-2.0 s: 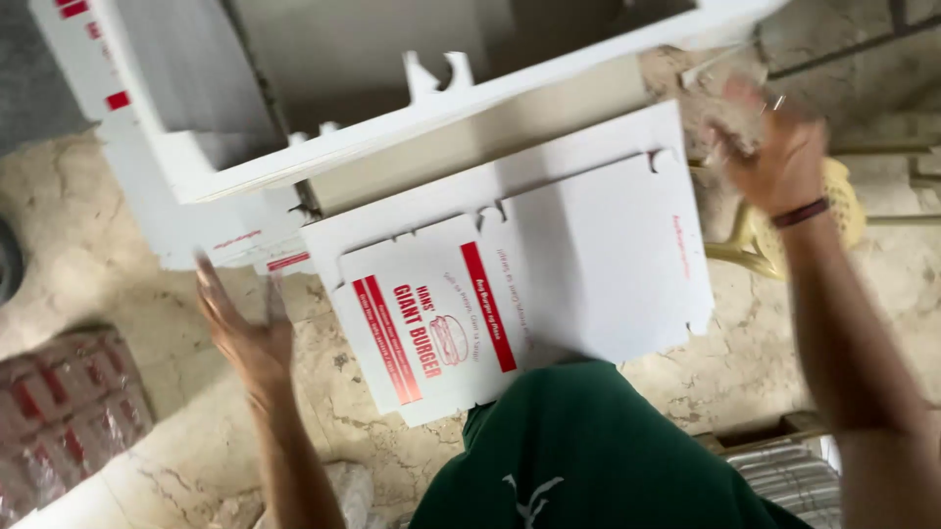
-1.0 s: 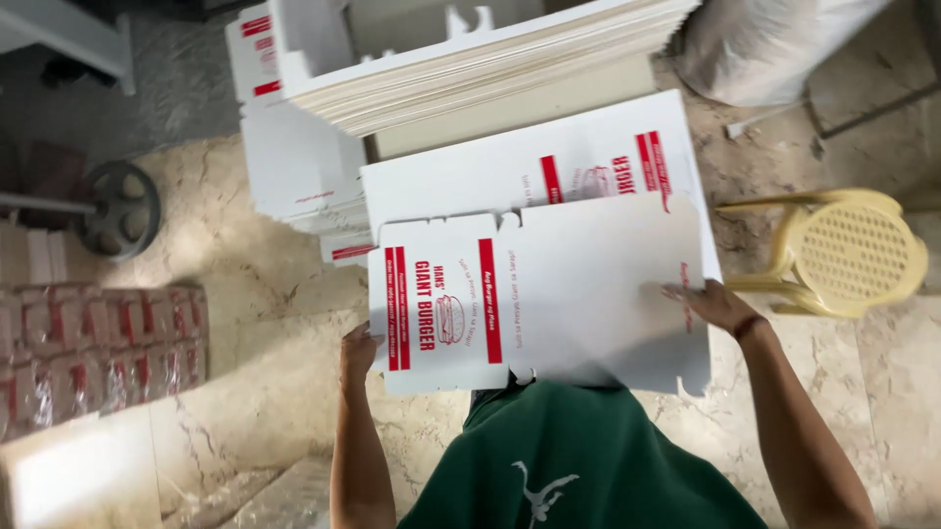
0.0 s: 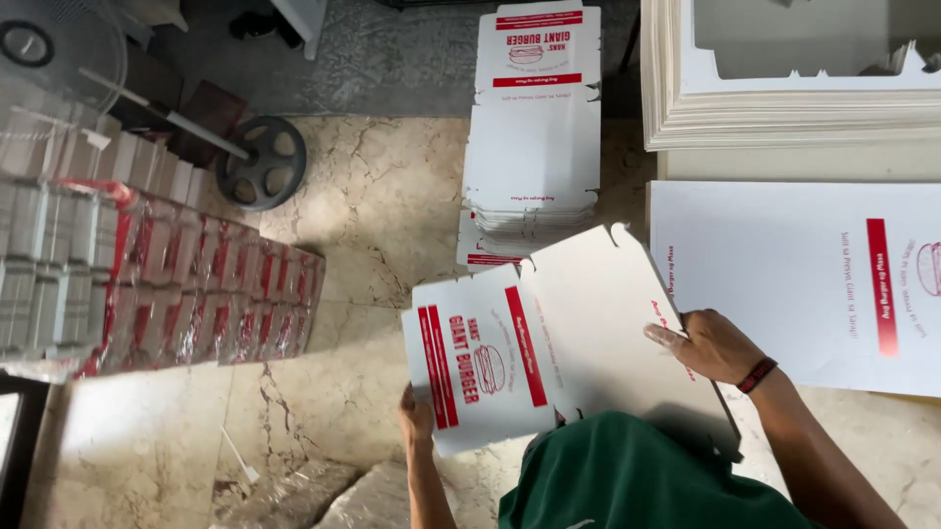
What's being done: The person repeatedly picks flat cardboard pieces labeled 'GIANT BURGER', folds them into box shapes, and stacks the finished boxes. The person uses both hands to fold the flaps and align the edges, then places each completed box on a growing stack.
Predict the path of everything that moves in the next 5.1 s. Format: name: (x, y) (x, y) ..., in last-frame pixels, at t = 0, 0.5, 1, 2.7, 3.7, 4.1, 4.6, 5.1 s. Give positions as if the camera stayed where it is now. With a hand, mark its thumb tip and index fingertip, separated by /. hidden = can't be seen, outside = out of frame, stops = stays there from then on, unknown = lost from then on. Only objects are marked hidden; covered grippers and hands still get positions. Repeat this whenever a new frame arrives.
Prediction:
bunch of die-cut Giant Burger box blanks: (566, 341) (523, 136) (526, 32) (531, 69) (569, 129) stops
bunch of printed Giant Burger cardboard sheets: (838, 284) (838, 284) (838, 284) (838, 284) (838, 284) (838, 284) (791, 282) (788, 277)
left hand: (422, 409)/(428, 375) (398, 120)/(394, 95) outside (579, 106)/(601, 95) (595, 294)/(590, 274) (657, 322)/(632, 292) (649, 316)/(637, 307) (672, 318)/(634, 300)
right hand: (646, 330)/(706, 340) (591, 221)/(599, 253) (537, 213)/(539, 222) unknown

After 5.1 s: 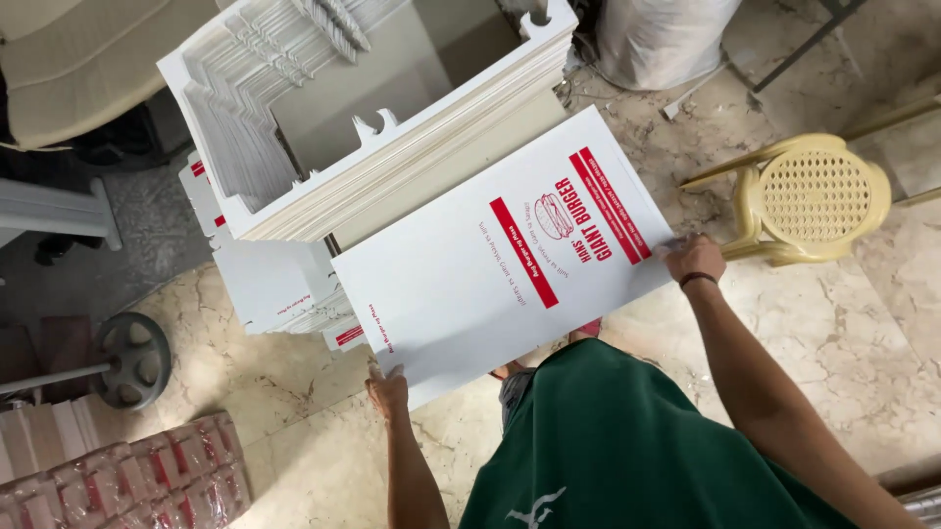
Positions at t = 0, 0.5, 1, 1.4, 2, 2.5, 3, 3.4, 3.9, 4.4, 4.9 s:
bunch of printed Giant Burger cardboard sheets: (503, 257) (499, 262) (502, 257) (503, 250) (503, 255) (489, 253) (512, 256) (528, 249) (518, 287) (502, 280) (504, 282)
left hand: (401, 363)/(373, 362) (404, 363)/(379, 360) (592, 334)/(577, 265) (583, 300)/(598, 258) (598, 279)/(603, 253) (557, 276)/(556, 267) (605, 342)/(601, 331) (450, 386)/(452, 364) (421, 426)/(392, 430) (594, 273)/(552, 241) (657, 250)/(583, 214)
right hand: (677, 257)/(683, 247) (667, 246)/(681, 242) (662, 223)/(664, 223) (734, 225)/(729, 216) (674, 258)/(680, 262) (670, 260)/(677, 263) (664, 259)/(654, 273) (655, 256)/(646, 225) (662, 278)/(662, 276) (683, 268)/(672, 268) (668, 299)/(661, 290)

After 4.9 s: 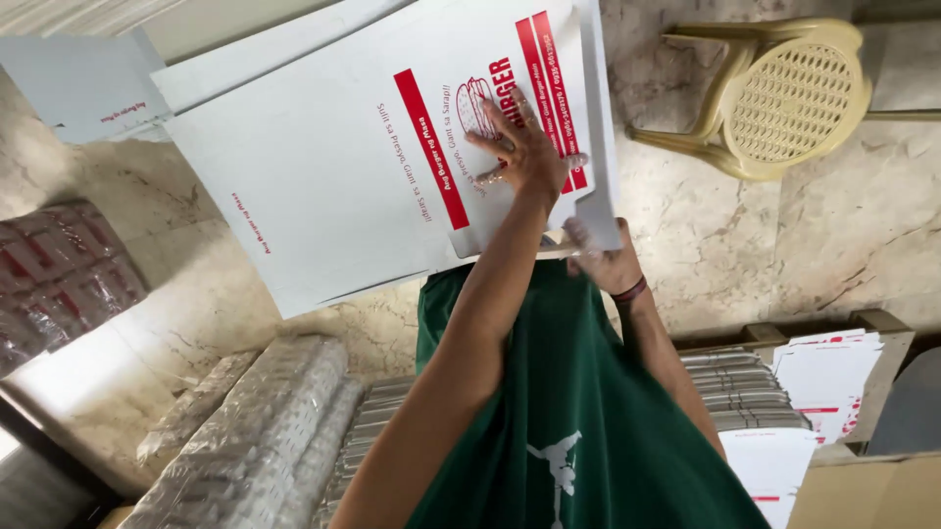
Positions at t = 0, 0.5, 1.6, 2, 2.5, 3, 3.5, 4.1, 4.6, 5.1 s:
bunch of printed Giant Burger cardboard sheets: (397, 159) (385, 152) (404, 173) (403, 165) (402, 166) (417, 169) (419, 165) (430, 159) stops
left hand: (585, 160)/(511, 91) (484, 56)/outside (506, 140)/(544, 79) (489, 143)/(528, 74) (497, 157)/(522, 73) (398, 274)/(434, 246) (423, 261)/(476, 249) (432, 237)/(489, 235) (436, 240)/(487, 227) (453, 236)/(499, 205)
right hand: (568, 246)/(566, 229) (594, 160)/(589, 177) (546, 59)/(589, 60) (545, 20)/(564, 12) outside (478, 271)/(480, 260) (465, 257)/(466, 264) (463, 258)/(474, 256) (461, 256)/(470, 253) (461, 252)/(463, 282)

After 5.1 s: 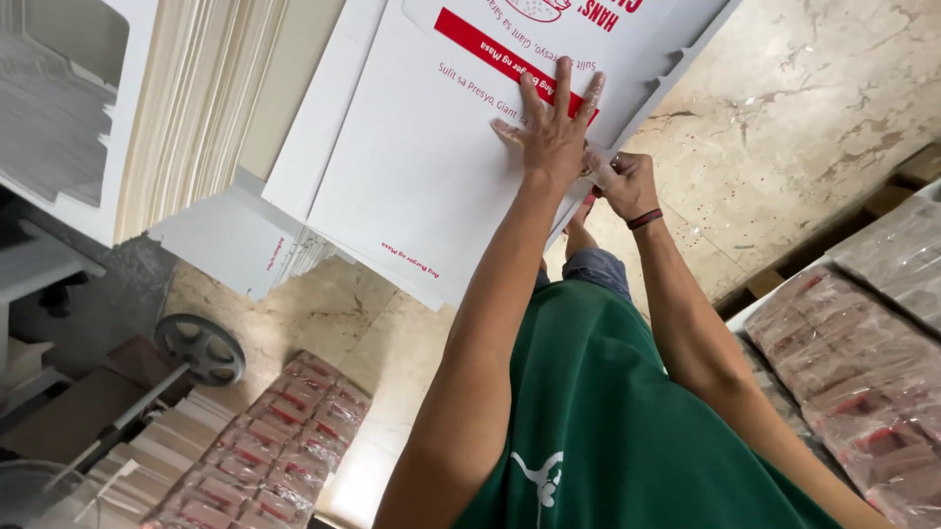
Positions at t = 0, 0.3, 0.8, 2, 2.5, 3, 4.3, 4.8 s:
bunch of printed Giant Burger cardboard sheets: (500, 88) (503, 80) (508, 77) (472, 188) (457, 191) (460, 201) (592, 221) (599, 356)
left hand: (569, 151)/(597, 74) (552, 164)/(609, 103) (542, 173)/(578, 100) (466, 293)/(477, 235) (478, 289)/(481, 232) (438, 275)/(432, 202) (478, 323)/(482, 294) (381, 195)/(362, 131)
right hand: (587, 155)/(610, 188) (593, 148)/(606, 183) (578, 152)/(609, 179) (480, 308)/(486, 316) (483, 313)/(486, 323) (461, 300)/(467, 312) (739, 404)/(753, 379) unknown

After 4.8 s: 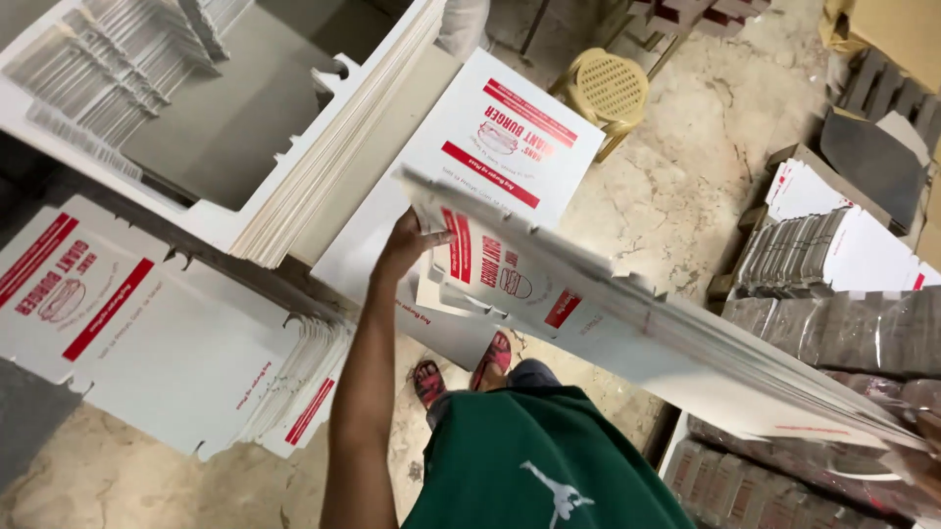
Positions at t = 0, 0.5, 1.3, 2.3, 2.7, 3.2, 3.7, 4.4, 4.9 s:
bunch of printed Giant Burger cardboard sheets: (640, 316) (568, 235) (490, 221) (480, 194) (487, 182) (496, 178) (509, 175) (496, 190) (498, 196)
left hand: (450, 231)/(433, 193) (389, 302)/(358, 291) (431, 347)/(421, 350) (597, 164)/(574, 138) (595, 162)/(572, 127) (583, 159)/(572, 131) (596, 174)/(577, 131) (532, 254)/(505, 211) (553, 244)/(513, 201)

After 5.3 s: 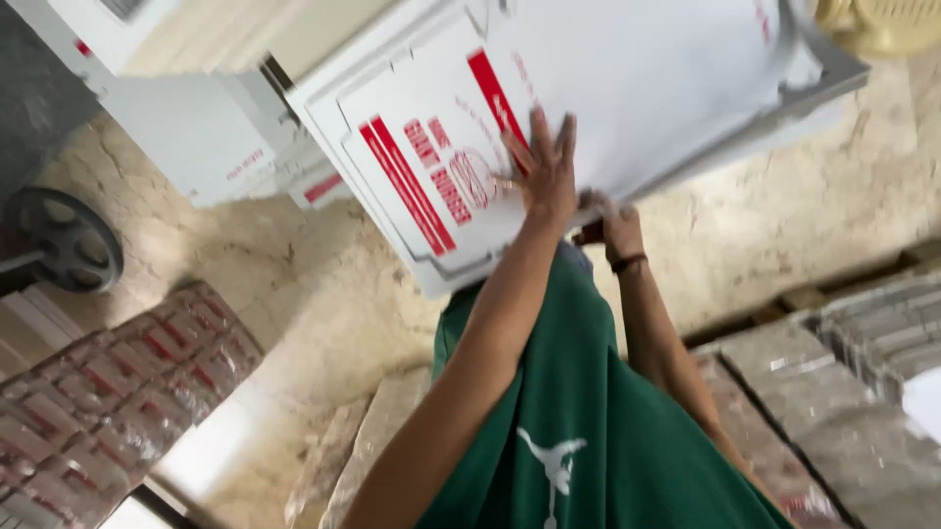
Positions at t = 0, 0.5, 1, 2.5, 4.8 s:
bunch of white cardboard offcut frames: hidden hidden hidden (574, 93) outside
left hand: (561, 200)/(570, 123) (569, 203)/(568, 124) (402, 243)/(360, 233) (386, 239)/(393, 249) outside
right hand: (596, 196)/(581, 219) (596, 206)/(588, 208) (668, 221)/(657, 218) outside outside

